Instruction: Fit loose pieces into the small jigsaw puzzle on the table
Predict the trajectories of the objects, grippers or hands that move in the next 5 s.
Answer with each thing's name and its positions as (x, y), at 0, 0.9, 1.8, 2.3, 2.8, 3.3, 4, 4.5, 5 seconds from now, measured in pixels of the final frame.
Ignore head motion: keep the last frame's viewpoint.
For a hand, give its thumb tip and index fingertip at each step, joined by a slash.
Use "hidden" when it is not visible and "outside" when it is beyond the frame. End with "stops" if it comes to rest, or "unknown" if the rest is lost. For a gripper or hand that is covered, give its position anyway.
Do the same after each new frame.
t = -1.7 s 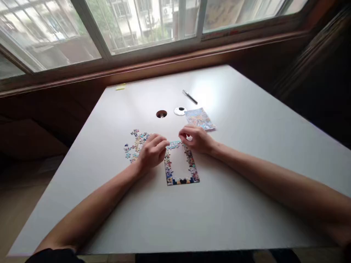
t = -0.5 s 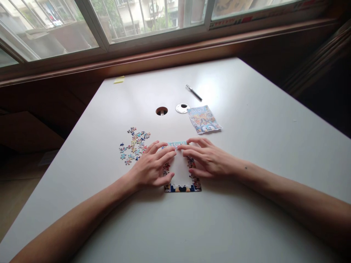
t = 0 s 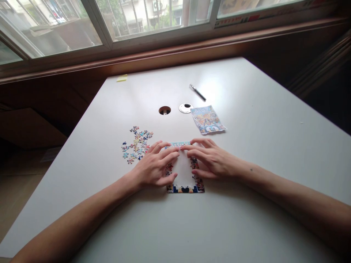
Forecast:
left hand: (175, 174)/(181, 156) (169, 187)/(162, 191) (163, 194)/(159, 192) (161, 192)/(160, 192) (160, 192)/(160, 191) (136, 148)/(138, 152) (139, 152)/(138, 152) (138, 153)/(140, 152) (153, 153)/(156, 153)
right hand: (194, 170)/(188, 159) (206, 143)/(224, 150) (205, 154)/(222, 154) (205, 153)/(222, 154) (206, 154)/(222, 154) (206, 153)/(222, 154) (206, 154)/(221, 154) stops

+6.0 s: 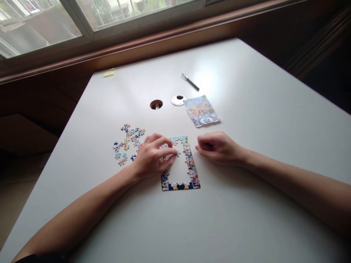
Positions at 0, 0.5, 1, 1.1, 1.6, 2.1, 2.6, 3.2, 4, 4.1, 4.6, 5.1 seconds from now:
right hand: (201, 148)/(214, 149) (199, 148)/(213, 150) (192, 152)/(188, 146) stops

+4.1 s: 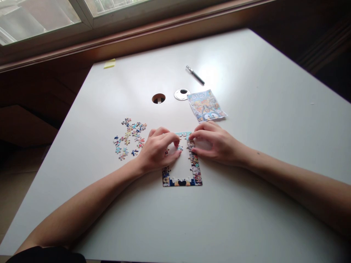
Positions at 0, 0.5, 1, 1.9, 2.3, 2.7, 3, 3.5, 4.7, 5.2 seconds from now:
left hand: (178, 149)/(177, 146) (173, 150)/(177, 145) (173, 150)/(177, 145) (176, 151)/(177, 145) (174, 150)/(177, 146) (174, 148)/(174, 147) (176, 142)/(177, 140) (179, 140)/(179, 137) (179, 143)/(183, 143) (179, 145)/(184, 142)

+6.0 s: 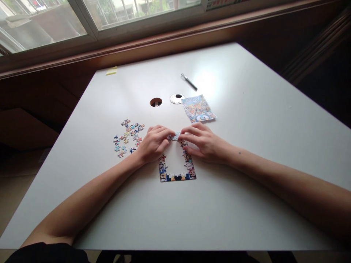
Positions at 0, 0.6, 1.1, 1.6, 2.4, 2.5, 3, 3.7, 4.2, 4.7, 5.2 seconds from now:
teal patterned jigsaw piece: (123, 149) (123, 149) (123, 149) (123, 149) (124, 152) (124, 153) (124, 155) (162, 139) (164, 138) (167, 142) (166, 144)
left hand: (166, 139)/(176, 137) (167, 173)/(166, 140) (168, 173)/(165, 140) (168, 174)/(167, 139) (123, 154)/(122, 149) (123, 153)/(122, 151) (124, 156)/(126, 153) (161, 142)/(162, 135) (162, 144)/(160, 139) (153, 140)/(156, 140) (160, 148)/(162, 142)
right hand: (185, 148)/(178, 141) (185, 152)/(178, 140) (185, 152)/(177, 139) (185, 151)/(176, 140) (186, 148)/(179, 137) (186, 148)/(179, 137) (186, 148)/(179, 136) (165, 144)/(165, 140) (168, 138)/(168, 139) (172, 141)/(172, 143) (173, 142)/(172, 144)

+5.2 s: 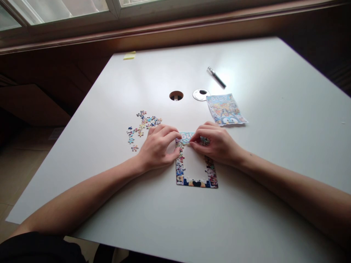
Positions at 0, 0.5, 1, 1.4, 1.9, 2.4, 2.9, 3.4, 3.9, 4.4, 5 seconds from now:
left hand: (179, 147)/(182, 141) (179, 147)/(181, 142) (179, 147)/(184, 147) (177, 147)/(183, 147) (177, 147)/(183, 147) (177, 147)/(183, 146) (136, 129)/(140, 130) (129, 142)/(134, 140) (130, 143)/(132, 142) (128, 144)/(129, 141) (128, 144)/(129, 143)
right hand: (194, 142)/(194, 145) (193, 142)/(192, 144) (192, 143)/(192, 144) (193, 141)/(191, 143) (193, 141)/(191, 143) (192, 144)/(188, 146) (195, 140)/(191, 142) (209, 122)/(213, 130) stops

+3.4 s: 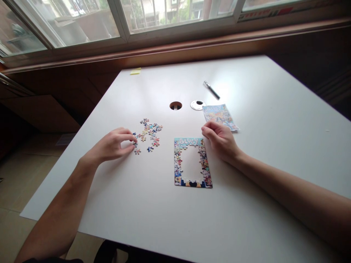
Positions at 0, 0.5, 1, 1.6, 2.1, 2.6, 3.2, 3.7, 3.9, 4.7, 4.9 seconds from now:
blue patterned jigsaw piece: (134, 144) (134, 144) (133, 145) (134, 145) (182, 138) (188, 137) (187, 139) (188, 146) stops
left hand: (134, 146)/(138, 144) (134, 147)/(136, 146) (133, 147)/(133, 145) (132, 148)/(133, 146) (182, 138)/(181, 135) (189, 136)/(186, 134) (186, 137)/(186, 137) (182, 145)/(188, 145) (183, 146)/(188, 147) (187, 148)/(190, 148) (185, 149)/(189, 150)
right hand: (203, 129)/(207, 136) (203, 128)/(207, 136) (202, 129)/(206, 136) (201, 129)/(206, 137) (190, 143)/(190, 139) (191, 142)/(191, 137) (192, 143)/(191, 141) (194, 149)/(194, 145) stops

